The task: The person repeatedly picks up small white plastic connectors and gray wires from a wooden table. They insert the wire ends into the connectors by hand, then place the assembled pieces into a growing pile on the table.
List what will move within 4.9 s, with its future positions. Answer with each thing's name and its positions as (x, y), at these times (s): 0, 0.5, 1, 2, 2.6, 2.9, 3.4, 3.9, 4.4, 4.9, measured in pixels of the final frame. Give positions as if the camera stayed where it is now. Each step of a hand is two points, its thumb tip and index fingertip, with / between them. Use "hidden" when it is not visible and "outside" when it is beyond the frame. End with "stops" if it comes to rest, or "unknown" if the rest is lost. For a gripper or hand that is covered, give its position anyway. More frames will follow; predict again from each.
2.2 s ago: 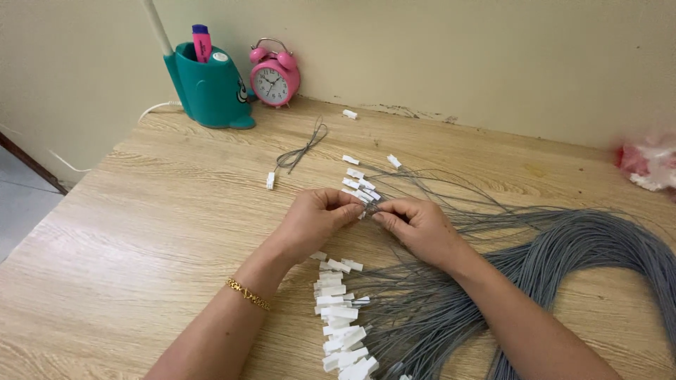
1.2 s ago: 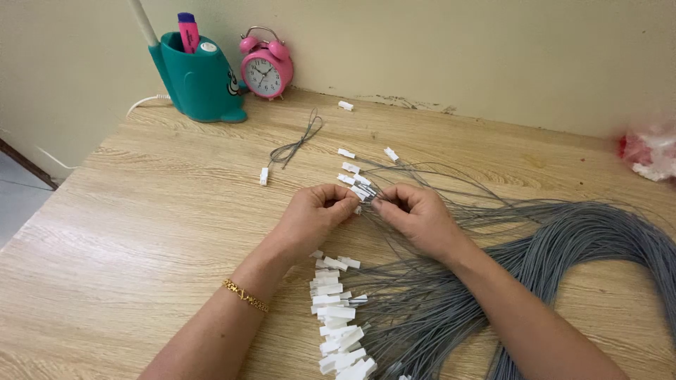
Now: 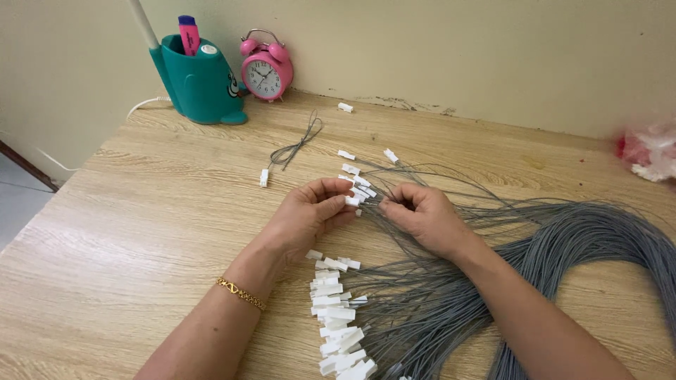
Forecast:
white connector on gray wire: (352, 201) (356, 203) (361, 206) (363, 208) (362, 210) (361, 207) (360, 211) (354, 203) (359, 211) (350, 202)
left hand: (344, 198)/(351, 186) (348, 202)/(351, 187) (356, 207)/(357, 188) (357, 205)/(355, 186) (357, 208)/(355, 186) (357, 208)/(360, 191) (358, 211)/(362, 201) (350, 199)/(355, 194) (361, 202)/(362, 204) (344, 195)/(356, 194)
right hand: (387, 210)/(387, 209) (384, 210)/(384, 210) (382, 212)/(385, 214) (378, 209)/(381, 211) (377, 212)/(379, 212) (375, 213)/(376, 213) (374, 216)/(378, 215) (385, 207)/(384, 208) stops

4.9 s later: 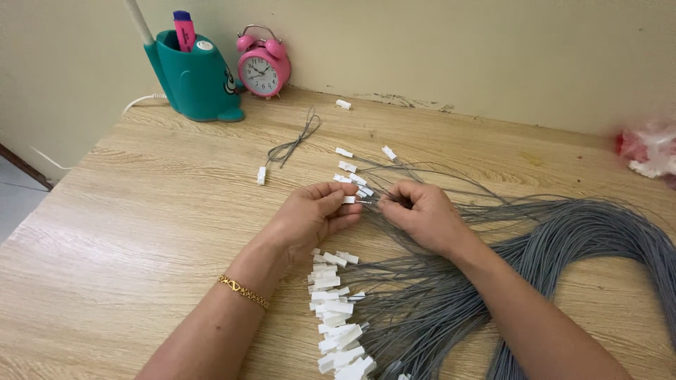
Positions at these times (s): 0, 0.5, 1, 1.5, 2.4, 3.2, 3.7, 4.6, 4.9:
white connector on gray wire: (349, 199) (352, 201) (361, 205) (362, 205) (361, 204) (363, 205) (363, 207) (358, 213) (350, 199)
left hand: (342, 192)/(354, 191) (346, 194)/(357, 191) (355, 198)/(361, 195) (356, 200)/(362, 195) (353, 197)/(362, 193) (356, 199)/(363, 194) (361, 201)/(364, 196) (357, 201)/(360, 203) (348, 190)/(356, 192)

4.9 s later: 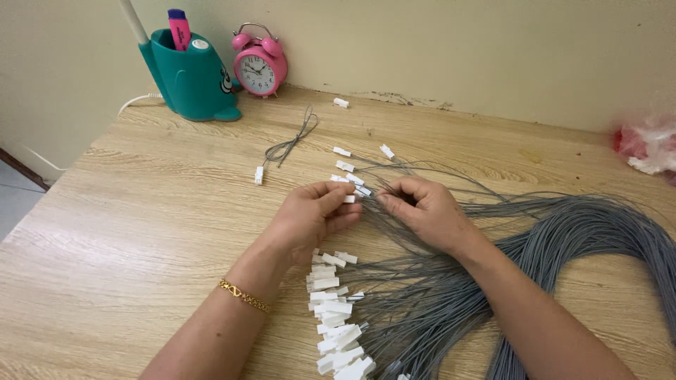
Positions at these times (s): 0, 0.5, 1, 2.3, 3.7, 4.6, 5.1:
white connector on gray wire: (349, 198) (349, 198) (350, 199) (364, 204) (350, 205) hidden hidden
left hand: (346, 189)/(355, 190) (345, 189)/(355, 187) (345, 190)/(355, 188) (359, 198)/(364, 193) (357, 263)/(357, 258) (346, 200)/(353, 195) (340, 199)/(352, 190)
right hand: (381, 201)/(380, 198) (386, 202)/(386, 207) (386, 205)/(386, 211) (378, 206)/(384, 211) (374, 200)/(378, 212) (380, 206)/(377, 206) (384, 208)/(382, 206)

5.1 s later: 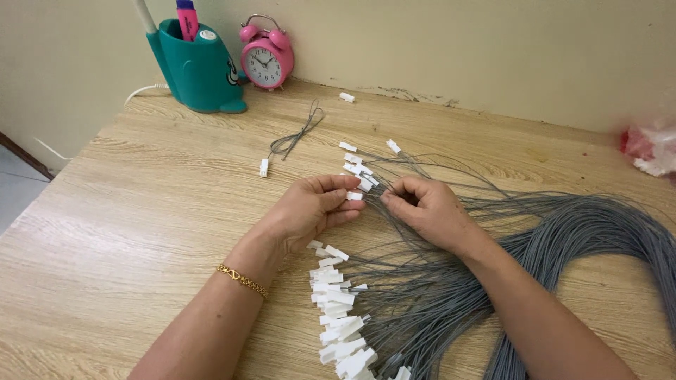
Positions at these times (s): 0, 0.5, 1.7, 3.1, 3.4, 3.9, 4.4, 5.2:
white connector on gray wire: (354, 196) (355, 196) (360, 198) (364, 205) (365, 209) (363, 203) (362, 201) (357, 197)
left hand: (344, 193)/(357, 184) (347, 191)/(356, 179) (353, 194)/(358, 180) (361, 193)/(367, 191) (365, 195)/(368, 197) (362, 191)/(365, 193) (360, 190)/(363, 193) (350, 189)/(360, 185)

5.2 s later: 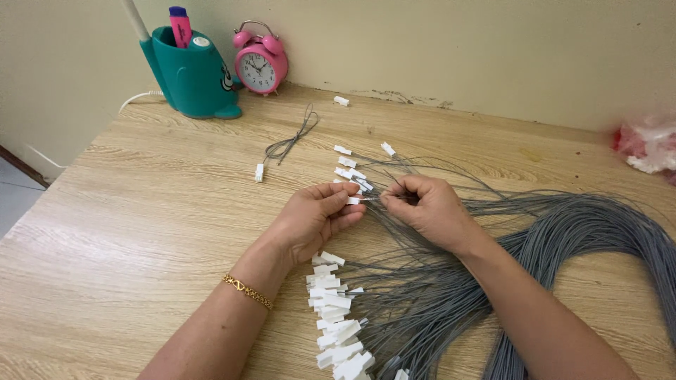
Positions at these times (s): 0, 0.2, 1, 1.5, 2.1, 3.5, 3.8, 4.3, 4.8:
left hand: (345, 193)/(355, 189) (346, 193)/(356, 190) (354, 193)/(361, 187) (355, 192)/(362, 187) (350, 194)/(356, 185) (340, 230)/(335, 209) (347, 198)/(354, 192) (337, 183)/(348, 177) (336, 188)/(347, 177)
right hand: (387, 204)/(384, 200) (388, 206)/(385, 202) (382, 204)/(382, 201) (378, 204)/(380, 202) (385, 181)/(378, 182) (376, 218)/(374, 226) (384, 203)/(381, 203) (384, 197)/(372, 189) (376, 200)/(372, 198)

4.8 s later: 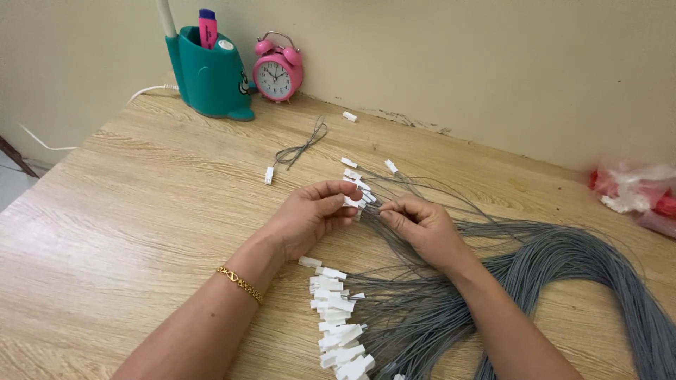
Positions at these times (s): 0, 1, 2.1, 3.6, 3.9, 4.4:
white connector on gray wire: (352, 203) (356, 211) (361, 220) (362, 216) (362, 216) (367, 218)
left hand: (344, 197)/(355, 187) (352, 206)/(359, 195) (365, 210)/(367, 209) (356, 212)/(365, 198) (357, 211)/(366, 198) (363, 215)/(371, 201)
right hand: (382, 212)/(378, 210) (386, 215)/(386, 212) (380, 220)/(378, 214) (382, 223)/(381, 225) stops

